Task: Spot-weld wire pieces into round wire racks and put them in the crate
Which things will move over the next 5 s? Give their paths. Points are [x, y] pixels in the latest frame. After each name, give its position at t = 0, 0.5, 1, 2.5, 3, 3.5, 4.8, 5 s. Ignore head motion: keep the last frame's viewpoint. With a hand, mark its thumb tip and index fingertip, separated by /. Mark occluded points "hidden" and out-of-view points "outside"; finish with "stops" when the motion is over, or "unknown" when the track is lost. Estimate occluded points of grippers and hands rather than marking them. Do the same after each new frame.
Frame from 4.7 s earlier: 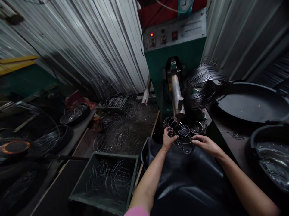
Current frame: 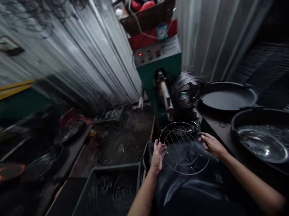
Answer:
round wire grid rack: [184, 149] [191, 152] [185, 148] [186, 157] [190, 158] [194, 157] [192, 158] [192, 159]
large wire ring: hidden hidden [187, 88] [189, 148] [190, 127] [210, 115] [195, 157] [197, 158]
left hand: [160, 143]/[160, 139] [170, 145]/[171, 143] [165, 145]/[167, 143] [166, 152]/[165, 148] [170, 151]/[170, 145] [170, 150]/[171, 144] [167, 147]/[171, 148] [169, 147]/[171, 149]
right hand: [200, 136]/[198, 132] [195, 103]/[193, 100] [193, 80]/[193, 84] [213, 143]/[205, 145] [209, 115]/[205, 113] [234, 93]/[227, 92] [201, 136]/[199, 136] [202, 137]/[201, 136]

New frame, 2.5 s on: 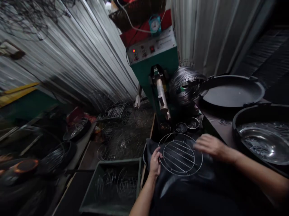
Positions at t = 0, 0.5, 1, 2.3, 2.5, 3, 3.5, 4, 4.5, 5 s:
round wire grid rack: [180, 156] [183, 158] [186, 157] [186, 158] [186, 158] [181, 150] [180, 144] [178, 142] [175, 151] [174, 149]
large wire ring: [180, 150] [182, 127] [204, 115] [189, 156] [191, 157] [184, 148] [180, 142] [178, 139] [175, 147] [174, 145]
left hand: [160, 151]/[160, 147] [163, 151]/[164, 144] [163, 150]/[166, 144] [161, 146]/[166, 147] [163, 146]/[165, 148] [162, 139]/[163, 141] unknown
right hand: [204, 145]/[196, 146] [202, 115]/[198, 113] [227, 92]/[222, 90] [196, 135]/[195, 135] [198, 135]/[197, 135] [198, 167]/[193, 151] [198, 150]/[194, 150] [196, 144]/[195, 143] [184, 154]/[184, 154] [182, 147]/[184, 147]

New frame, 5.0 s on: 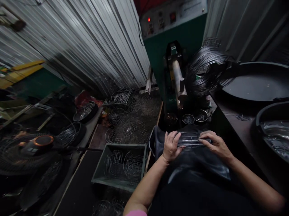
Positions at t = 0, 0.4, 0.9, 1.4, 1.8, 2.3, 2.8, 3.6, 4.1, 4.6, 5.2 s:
round wire grid rack: [189, 140] [187, 135] [187, 119] [185, 112] [184, 112] [183, 113] [183, 111] [182, 113] [182, 113] [186, 114] [190, 116]
large wire ring: [189, 136] [187, 130] [187, 116] [185, 109] [184, 109] [183, 109] [183, 108] [182, 109] [182, 109] [186, 110] [190, 113]
left hand: [185, 146]/[182, 133] [183, 139]/[182, 132] [179, 122]/[179, 114] [177, 116]/[176, 108] [176, 115]/[175, 114] [176, 116]/[174, 115] [176, 115]/[174, 114] [176, 115]/[173, 114] [175, 115]/[173, 113] [177, 115]/[172, 113] [201, 125]/[191, 118]
right hand: [200, 139]/[200, 139] [193, 131]/[193, 132] [195, 115]/[196, 119] [190, 109]/[192, 112] [190, 108]/[192, 112] [189, 108]/[191, 111] [188, 106]/[191, 110] [187, 106]/[191, 109] [187, 106]/[191, 110] [197, 109]/[196, 111] [206, 115]/[204, 118]

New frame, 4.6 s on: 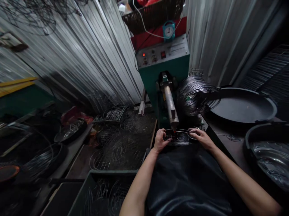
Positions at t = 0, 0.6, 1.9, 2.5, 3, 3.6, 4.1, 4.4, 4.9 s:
left hand: [171, 138]/[166, 136] [195, 149]/[184, 141] [180, 142]/[173, 134] [171, 134]/[167, 131] [164, 133]/[165, 136] [161, 133]/[165, 138] [189, 150]/[177, 142] [188, 150]/[177, 144] [181, 143]/[175, 143]
right hand: [189, 133]/[189, 133] [199, 139]/[197, 141] [194, 146]/[193, 143] [183, 136]/[183, 136] [185, 136]/[185, 137] [180, 134]/[180, 134] [196, 148]/[195, 147] [194, 150]/[195, 150] [189, 143]/[186, 141]

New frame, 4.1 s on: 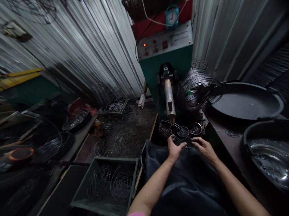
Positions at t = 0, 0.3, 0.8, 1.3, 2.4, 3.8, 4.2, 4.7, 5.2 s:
left hand: [185, 142]/[174, 135] [184, 142]/[174, 137] [177, 136]/[172, 135] [174, 132]/[171, 133] [165, 127]/[167, 132] [181, 139]/[175, 135] [175, 135]/[170, 133] [172, 131]/[167, 129] [166, 126]/[163, 127]
right hand: [192, 141]/[191, 140] [190, 142]/[191, 142] [185, 135]/[183, 134] [181, 130]/[180, 130] [182, 127]/[182, 129] [186, 132]/[185, 130] [182, 128]/[181, 129] [178, 127]/[178, 129] [182, 135]/[184, 133]

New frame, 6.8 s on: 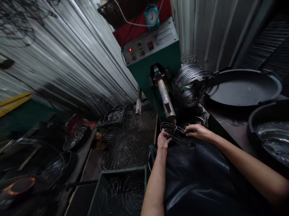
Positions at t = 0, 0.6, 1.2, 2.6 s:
left hand: [164, 128]/[164, 132] [163, 126]/[165, 131] [183, 136]/[176, 134] [169, 128]/[167, 129]
right hand: [186, 135]/[184, 135] [182, 130]/[182, 131] [195, 140]/[192, 133] [179, 127]/[178, 125]

